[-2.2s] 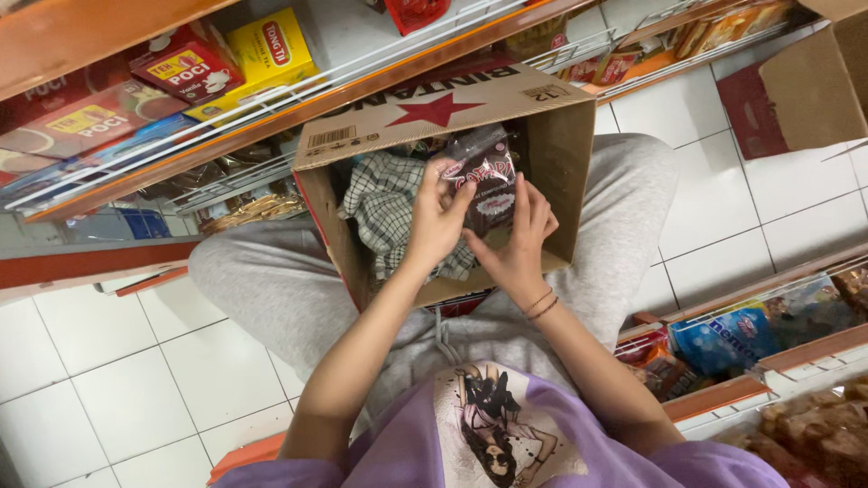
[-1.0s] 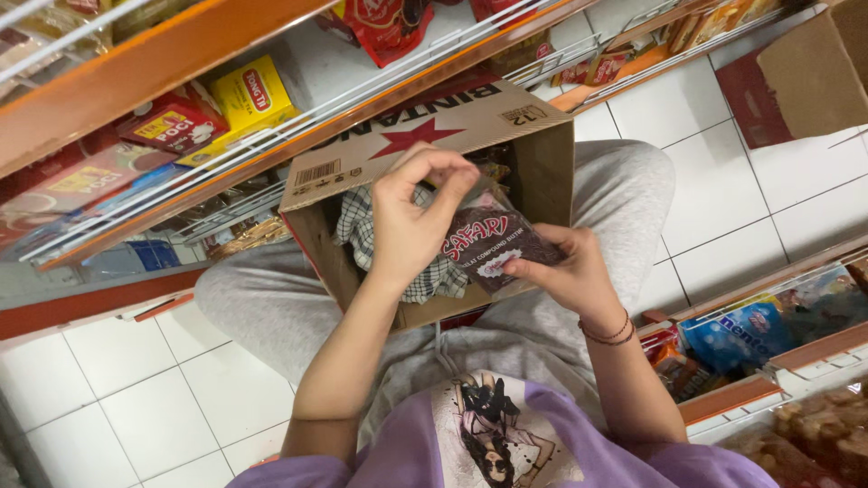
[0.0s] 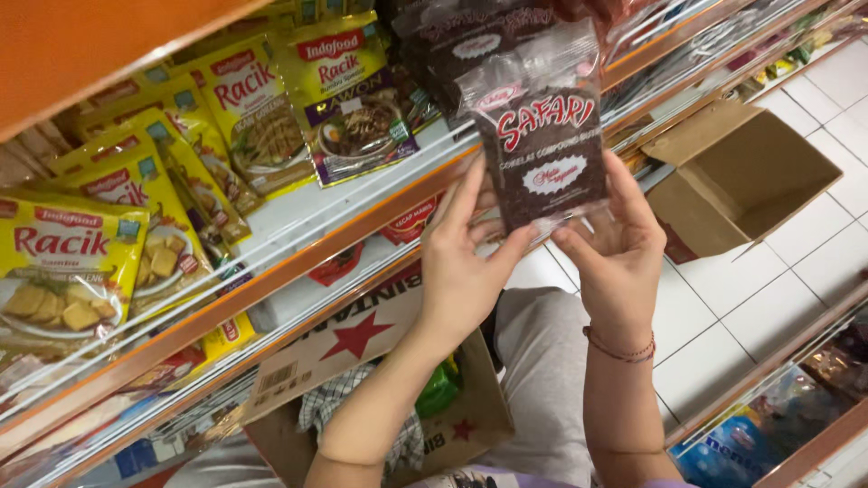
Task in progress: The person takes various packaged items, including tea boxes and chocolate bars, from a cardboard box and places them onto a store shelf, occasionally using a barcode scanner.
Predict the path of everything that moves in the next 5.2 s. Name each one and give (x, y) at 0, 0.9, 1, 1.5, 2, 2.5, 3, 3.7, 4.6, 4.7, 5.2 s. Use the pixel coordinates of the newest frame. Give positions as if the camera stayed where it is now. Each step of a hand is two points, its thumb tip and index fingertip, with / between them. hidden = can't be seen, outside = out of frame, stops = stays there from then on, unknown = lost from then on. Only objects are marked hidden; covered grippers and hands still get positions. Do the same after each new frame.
Safari chocolate sprinkles packet: (542, 138) (584, 17) (589, 15) (574, 27) outside stops
Safari chocolate sprinkles packet: hidden hidden hidden hidden hidden hidden hidden (413, 357) (420, 387) (410, 392) (391, 359)
checkered cloth: (339, 407) (339, 407) (339, 407) (339, 407) (339, 407) (363, 405) (340, 417) (331, 432) (390, 426) stops
left hand: (533, 225)/(488, 143) (533, 176)/(515, 128) (531, 178)/(516, 132) (526, 196)/(517, 147) (489, 361)/(495, 328) (398, 449)/(371, 392) (357, 451)/(341, 422) (379, 422)/(348, 391) (379, 372)/(382, 371) (359, 357)/(368, 374) (343, 356)/(339, 344)
right hand: (556, 230)/(604, 159) (617, 74)/(644, 62) (617, 74)/(637, 76) (591, 91)/(598, 81) (522, 241)/(518, 231) (436, 362)/(435, 350) (429, 364)/(423, 332) (434, 365)/(436, 372) (427, 423)/(427, 393) (419, 431)/(417, 397) (401, 392)/(401, 358)

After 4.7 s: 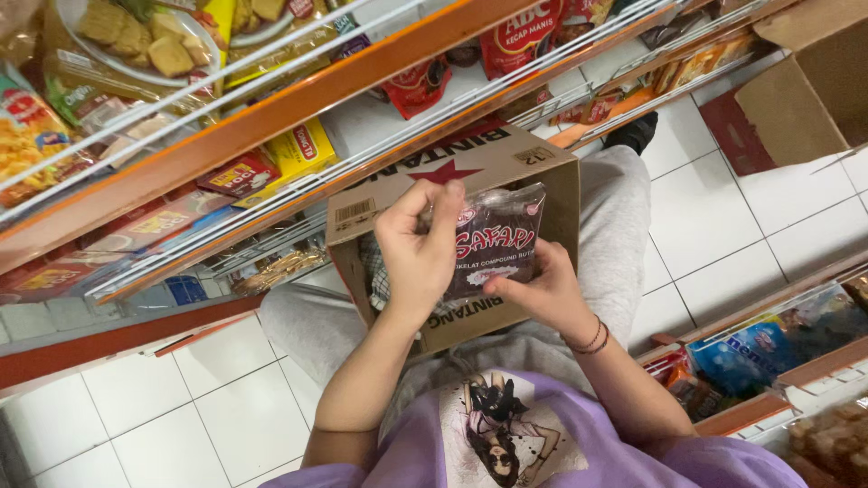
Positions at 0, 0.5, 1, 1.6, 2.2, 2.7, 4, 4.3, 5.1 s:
Safari chocolate sprinkles packet: (494, 241) (490, 196) (496, 149) outside outside outside hidden hidden hidden
checkered cloth: (380, 282) (380, 282) (380, 282) (380, 282) hidden hidden (400, 291) (449, 291) (482, 243)
left hand: (458, 186)/(461, 208) (456, 168)/(449, 157) (468, 221)/(431, 114) outside outside outside (430, 306)/(424, 274) (463, 312)/(461, 292) (390, 266)/(395, 267)
right hand: (488, 286)/(489, 255) (482, 241)/(486, 207) (493, 201)/(520, 119) outside outside outside (466, 267)/(470, 234) (486, 269)/(474, 234) (491, 256)/(477, 230)

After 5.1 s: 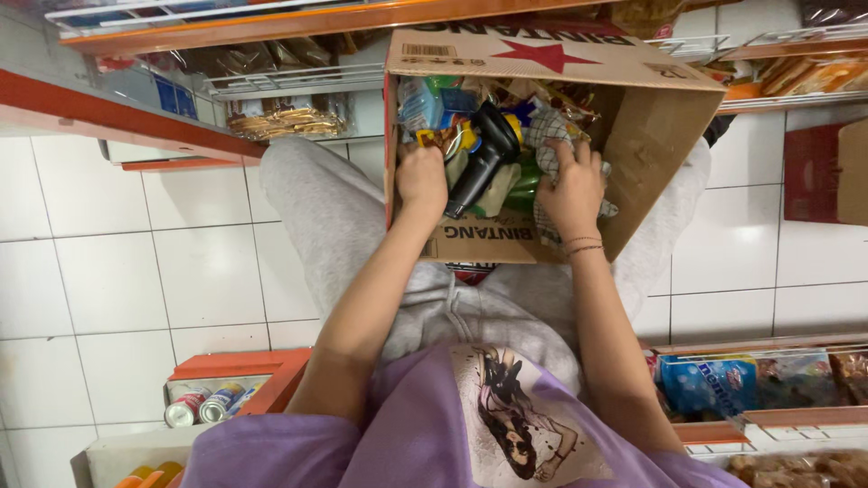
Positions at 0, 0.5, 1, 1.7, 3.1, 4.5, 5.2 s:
Safari chocolate sprinkles packet: hidden (495, 134) (543, 180) (622, 172) (658, 164) (661, 140) outside
checkered cloth: (559, 156) (548, 142) (567, 180) stops
black barcode scanner: (483, 156) (483, 156) (483, 156) (501, 141) (550, 239) hidden hidden
left hand: (427, 161)/(431, 164) (465, 185)/(481, 166) (535, 199)/(515, 128) (498, 192)/(488, 145) (554, 294)/(545, 245) (630, 117)/(643, 115) outside
right hand: (550, 182)/(548, 146) (532, 179)/(547, 145) (525, 216)/(533, 186) (590, 205)/(596, 182) (643, 185)/(633, 175) (651, 175)/(662, 133) outside

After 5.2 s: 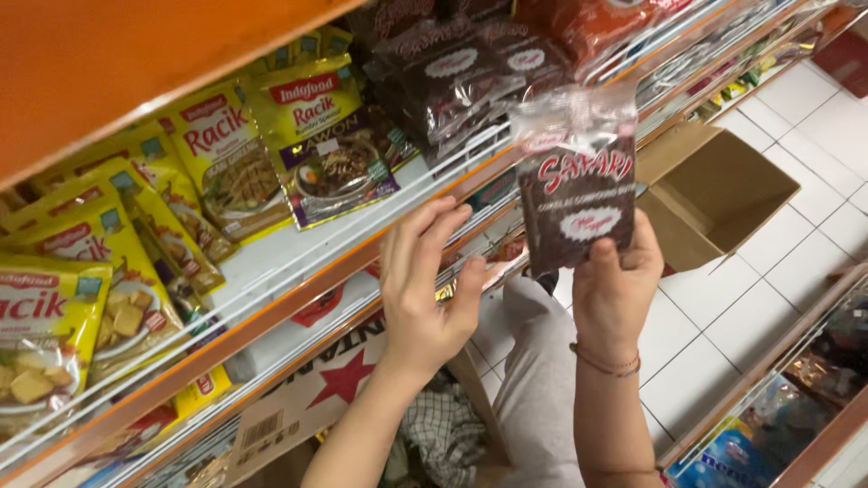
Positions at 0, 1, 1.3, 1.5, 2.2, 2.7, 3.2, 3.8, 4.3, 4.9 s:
Safari chocolate sprinkles packet: (579, 183) (551, 67) (553, 65) (550, 69) hidden hidden hidden hidden hidden hidden
black barcode scanner: hidden hidden hidden hidden (371, 423) (361, 430) outside (286, 487) stops
yellow seasoning packet: (334, 438) (334, 438) (334, 438) (334, 438) (334, 438) (334, 438) (334, 438) (330, 439) (370, 398) (366, 412)
left hand: (478, 254)/(461, 206) (486, 199)/(475, 158) (484, 200)/(475, 157) (485, 200)/(478, 153) (406, 476)/(393, 439) (375, 485)/(350, 444) outside/(300, 486) outside/(294, 485) outside/(281, 485) outside/(297, 478)
right hand: (603, 239)/(606, 199) (586, 109)/(617, 91) (582, 110)/(617, 87) (582, 125)/(628, 97) (494, 333)/(496, 318) (396, 427)/(394, 415) (368, 413)/(358, 392) (373, 389)/(370, 383) (368, 378)/(355, 360) (355, 410)/(327, 379)

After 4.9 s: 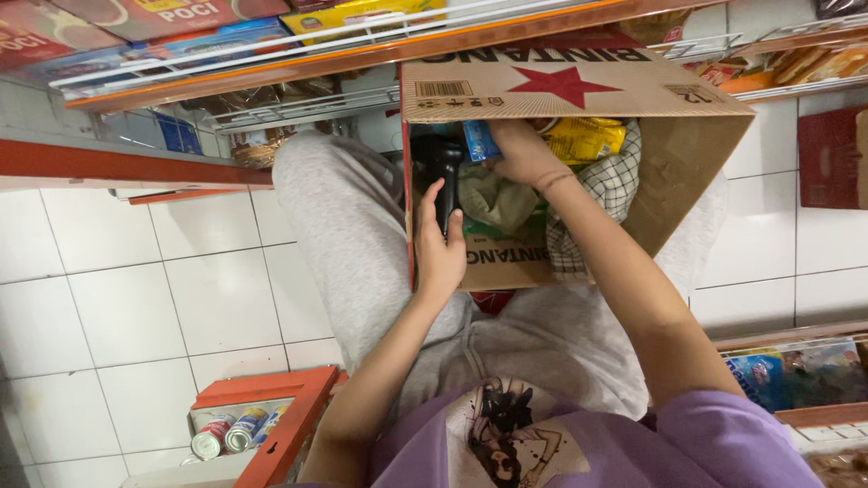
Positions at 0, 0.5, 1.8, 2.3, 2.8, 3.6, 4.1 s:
black barcode scanner: (438, 169) (446, 145) (562, 189) stops
blue SariWangi tea box: (479, 140) (646, 221) (724, 208) (697, 213) (593, 265) (650, 231) (642, 199)
olive green cloth: (495, 199) (495, 199) (604, 220) (629, 208) (578, 206) (541, 226) (561, 187)
left hand: (458, 211)/(441, 178) (455, 173)/(454, 144) (597, 319)/(628, 276) (603, 286)/(617, 240) (567, 246)/(554, 176) (521, 247)/(508, 196) (559, 263)/(552, 228)
right hand: (488, 163)/(481, 112) (674, 226)/(679, 160) (696, 220)/(655, 157) (686, 191)/(619, 156) (609, 206)/(588, 179) (678, 203)/(602, 186) (629, 205)/(600, 178)

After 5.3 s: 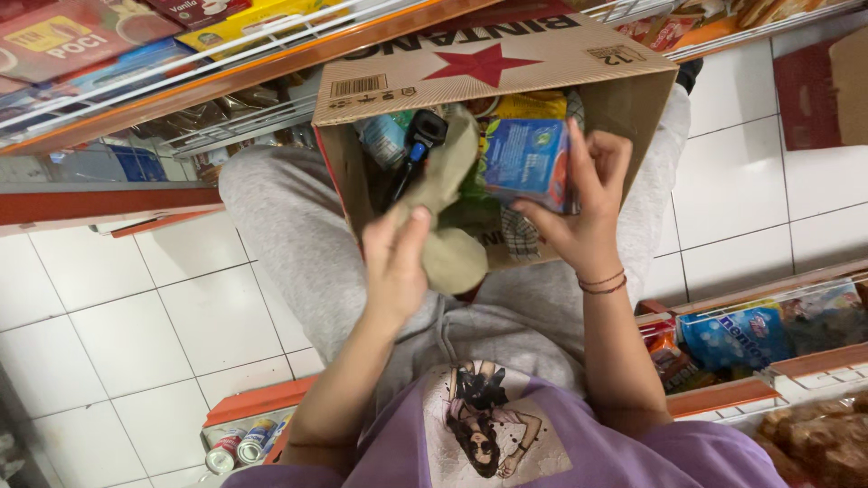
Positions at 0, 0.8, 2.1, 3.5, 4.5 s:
checkered cloth: (521, 228) hidden (546, 195) (449, 207) (455, 256)
blue SariWangi tea box: (526, 163) (631, 157) (582, 176) (480, 261) (532, 201)
olive green cloth: (443, 203) (534, 185) (442, 146) stops
left hand: (426, 213)/(438, 182) (520, 255)/(543, 237) (594, 268)/(599, 200) (465, 216)/(446, 172) (455, 229)/(470, 201)
right hand: (516, 205)/(571, 129) (676, 156)/(635, 121) (599, 202)/(557, 158) (493, 213)/(484, 175) (595, 171)/(555, 140)

